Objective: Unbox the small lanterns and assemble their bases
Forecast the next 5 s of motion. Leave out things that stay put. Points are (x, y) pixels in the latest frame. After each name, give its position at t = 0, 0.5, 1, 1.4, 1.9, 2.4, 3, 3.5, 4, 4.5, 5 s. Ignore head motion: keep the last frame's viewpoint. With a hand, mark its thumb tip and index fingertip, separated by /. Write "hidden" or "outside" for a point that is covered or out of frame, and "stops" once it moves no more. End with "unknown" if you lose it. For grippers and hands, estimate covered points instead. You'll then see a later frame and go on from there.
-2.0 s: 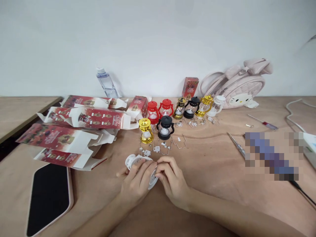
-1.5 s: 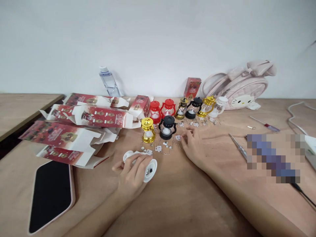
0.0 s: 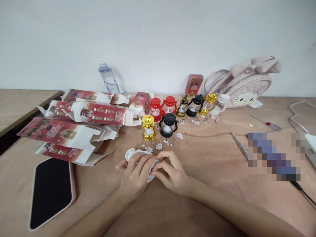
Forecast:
white mini lantern: (142, 163) (142, 163) (141, 164) (139, 163) (151, 170) (145, 163) (146, 162) (146, 162) (147, 163) (160, 190) (194, 116)
left hand: (152, 163)/(156, 159) (150, 162)/(155, 159) (150, 162)/(154, 158) (147, 162)/(153, 158) (160, 184)/(170, 185) (158, 171)/(162, 176) (158, 170)/(163, 175) (158, 170)/(162, 174) (160, 174)/(164, 178) (170, 218)/(177, 224) (163, 186)/(168, 185)
right hand: (155, 172)/(154, 171) (156, 173)/(155, 174) (158, 173)/(157, 177) (164, 156)/(168, 155) unknown

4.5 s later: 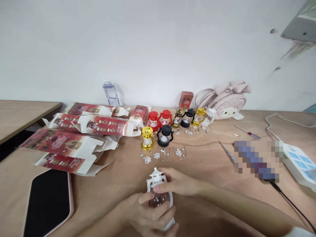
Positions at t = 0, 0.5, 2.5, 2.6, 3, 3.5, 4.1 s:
white mini lantern: (160, 196) (188, 127) hidden (182, 134) stops
red printed lantern box: (186, 100) (186, 100) (190, 138) (174, 171) (163, 178) (152, 169) (153, 172)
left hand: (170, 225)/(176, 229) (162, 193)/(167, 192) (150, 174)/(149, 159) (146, 179)/(147, 157) (155, 182)/(149, 162) (138, 166)/(137, 154) (140, 169)/(138, 157)
right hand: (155, 190)/(155, 184) (185, 126)/(189, 122) (209, 127)/(198, 119) (195, 160)/(185, 148) (185, 166)/(175, 157) (187, 167)/(181, 163) (175, 173)/(172, 165)

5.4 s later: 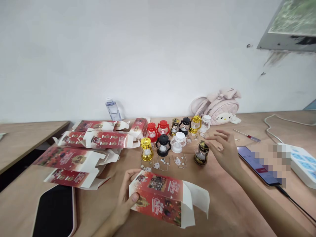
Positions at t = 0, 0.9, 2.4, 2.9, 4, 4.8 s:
red printed lantern box: (160, 197) (174, 211) (181, 213) (179, 208) (177, 215) (172, 213)
left hand: (136, 195)/(140, 172) (156, 207)/(158, 188) (162, 234)/(148, 218) (159, 208)/(150, 202) (149, 205)/(151, 195) (159, 194)/(154, 196)
right hand: (207, 142)/(207, 141) (177, 208)/(160, 202) (175, 197)/(163, 201) (176, 190)/(161, 196) (180, 210)/(168, 206) (177, 208)/(165, 200)

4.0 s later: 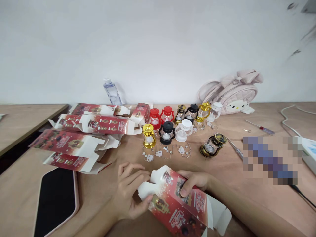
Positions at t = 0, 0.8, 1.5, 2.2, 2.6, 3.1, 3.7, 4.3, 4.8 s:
red printed lantern box: (180, 204) (174, 202) (181, 205) (178, 205) (153, 177) (85, 105) (89, 104) stops
antique bronze mini lantern: (213, 145) (213, 145) (213, 145) (213, 145) (213, 145) (213, 145) (212, 146) (174, 177) (168, 169)
wire lantern handle: hidden hidden hidden hidden hidden hidden hidden (180, 180) (183, 171)
left hand: (150, 193)/(152, 183) (162, 184)/(155, 185) (164, 188)/(162, 189) (164, 191)/(176, 167) (125, 161)/(142, 153) (69, 99)/(78, 97) (150, 192)/(163, 195) (166, 202)/(174, 170) (165, 188)/(164, 159)
right hand: (183, 200)/(169, 194) (180, 198)/(166, 188) (199, 200)/(164, 187) (181, 205)/(168, 195) (178, 162)/(168, 173) (177, 165)/(176, 165) (216, 136)/(212, 131) (183, 164)/(180, 161) (177, 170)/(175, 165)

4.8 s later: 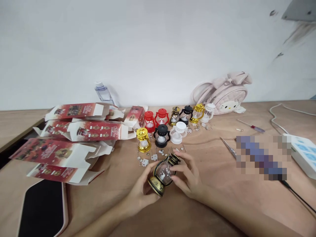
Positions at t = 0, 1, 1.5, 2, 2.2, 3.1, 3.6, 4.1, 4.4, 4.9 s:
antique bronze mini lantern: (163, 174) (163, 172) (167, 183) (157, 180) (156, 179) (151, 179) (147, 175) (147, 176) (146, 176) (145, 171)
wire lantern handle: (178, 175) (183, 160) (181, 167) (199, 150) (194, 149) stops
left hand: (161, 194)/(160, 163) (164, 188)/(162, 164) (165, 194)/(167, 172) (156, 188)/(150, 174) (155, 187)/(150, 177) (155, 181)/(162, 178) (151, 178)/(158, 173) (154, 181)/(163, 176) (155, 182)/(163, 176) (150, 173)/(157, 168)
right hand: (172, 175)/(170, 169) (185, 151)/(185, 160) (179, 157)/(180, 167) (209, 138)/(201, 141) (206, 137)/(203, 138) (166, 192)/(168, 186) (169, 177)/(168, 181) (164, 180)/(164, 182) (164, 179)/(166, 182) (196, 148)/(194, 150)

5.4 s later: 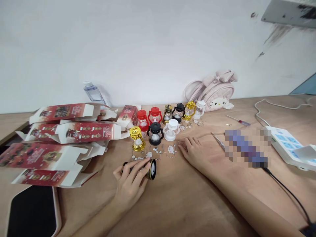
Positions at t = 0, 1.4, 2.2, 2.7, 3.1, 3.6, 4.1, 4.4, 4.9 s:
small white battery cover: (154, 169) (152, 175) (153, 175) (183, 144) (185, 141) stops
right hand: (181, 145)/(183, 145) (154, 171)/(155, 173) (156, 172)/(156, 175) (186, 145)/(186, 146) (188, 143)/(188, 145) (153, 173)/(153, 175) (152, 177)/(153, 179) (152, 178)/(155, 180) (152, 180)/(154, 183)

